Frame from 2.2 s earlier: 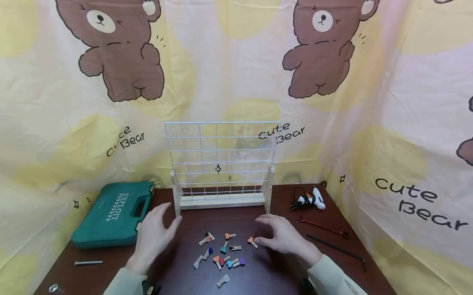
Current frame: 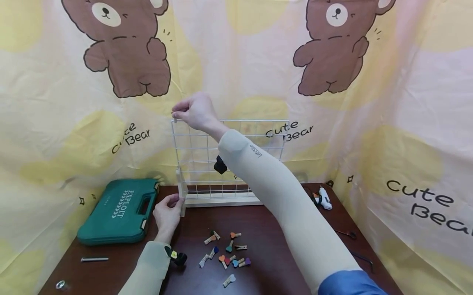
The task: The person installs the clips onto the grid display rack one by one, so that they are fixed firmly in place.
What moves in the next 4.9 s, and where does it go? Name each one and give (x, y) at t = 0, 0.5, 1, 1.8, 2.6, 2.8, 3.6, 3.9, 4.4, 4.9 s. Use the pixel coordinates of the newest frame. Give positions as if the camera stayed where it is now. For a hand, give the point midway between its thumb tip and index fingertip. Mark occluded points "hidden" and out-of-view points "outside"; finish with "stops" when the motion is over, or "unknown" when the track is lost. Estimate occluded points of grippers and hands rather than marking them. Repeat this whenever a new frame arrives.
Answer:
orange heart clip: (235, 235) (235, 235) (235, 235) (234, 219) (189, 118) (188, 118) stops
orange heart clip: (242, 247) (242, 247) (242, 247) (242, 247) (242, 247) (242, 247) (242, 247) (242, 247) (241, 246) (243, 228)
right hand: (175, 114) (197, 119) (236, 208) (234, 221) (191, 116) (189, 115) (213, 153) (236, 219) (244, 248) (245, 229)

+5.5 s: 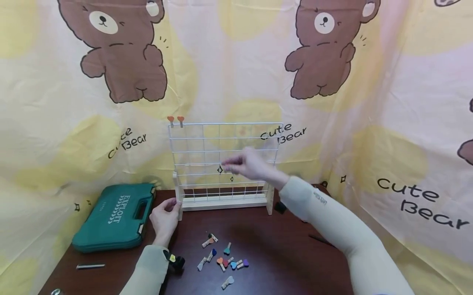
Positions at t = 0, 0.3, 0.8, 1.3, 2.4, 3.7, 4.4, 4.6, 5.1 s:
orange heart clip: (223, 167) (203, 127) (189, 120) stops
purple heart clip: (244, 264) (244, 264) (244, 264) (244, 264) (245, 263) (202, 119) stops
right hand: (226, 168) (205, 127) (191, 119) (196, 118) (250, 267) (204, 117) (216, 158) (225, 201) (230, 250)

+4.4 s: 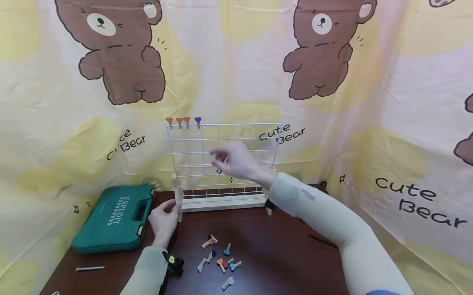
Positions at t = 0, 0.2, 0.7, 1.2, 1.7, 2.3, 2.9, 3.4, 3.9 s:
teal heart clip: (227, 250) (227, 250) (227, 250) (229, 235) (224, 158) (206, 122) stops
right hand: (214, 159) (224, 202) (229, 251) (231, 238) (225, 158) (207, 118) (218, 135) (220, 225) (215, 237)

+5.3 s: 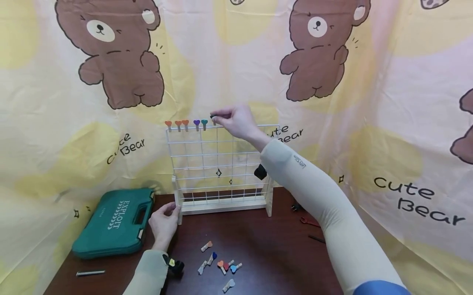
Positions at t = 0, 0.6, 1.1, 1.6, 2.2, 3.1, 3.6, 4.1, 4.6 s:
light blue heart clip: (235, 267) (235, 267) (235, 267) (234, 267) (243, 227) (223, 122) stops
right hand: (215, 118) (221, 122) (235, 221) (237, 268) (243, 229) (224, 121) (226, 120) (231, 196) (227, 264)

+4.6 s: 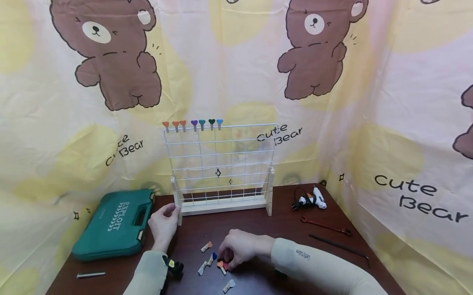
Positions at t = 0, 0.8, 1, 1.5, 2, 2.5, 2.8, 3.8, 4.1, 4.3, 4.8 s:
red heart clip: (226, 265) (231, 178) (231, 138) (228, 123) stops
orange heart clip: (221, 266) (221, 266) (221, 266) (221, 266) (221, 266) (221, 266) (221, 263) (238, 121) stops
right hand: (227, 265) (231, 181) (231, 138) (230, 121) (228, 147) (222, 260) (223, 265) (240, 119) (237, 120) (238, 120) (236, 164)

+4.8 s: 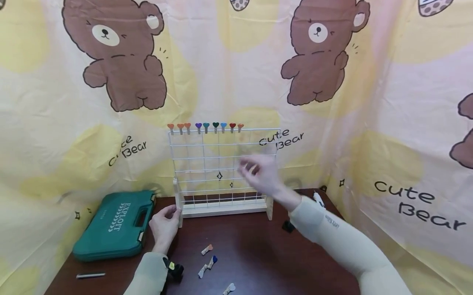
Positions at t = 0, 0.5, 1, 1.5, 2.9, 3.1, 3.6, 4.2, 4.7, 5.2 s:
white heart clip: (230, 288) (229, 290) (245, 207) (250, 122) (248, 126) stops
orange heart clip: (208, 249) (208, 249) (208, 249) (208, 249) (206, 249) (211, 229) (256, 138) (255, 126) stops
right hand: (240, 167) (233, 291) (245, 208) (254, 121) (211, 249) (218, 229) (256, 138) (257, 120) (234, 186) (217, 263)

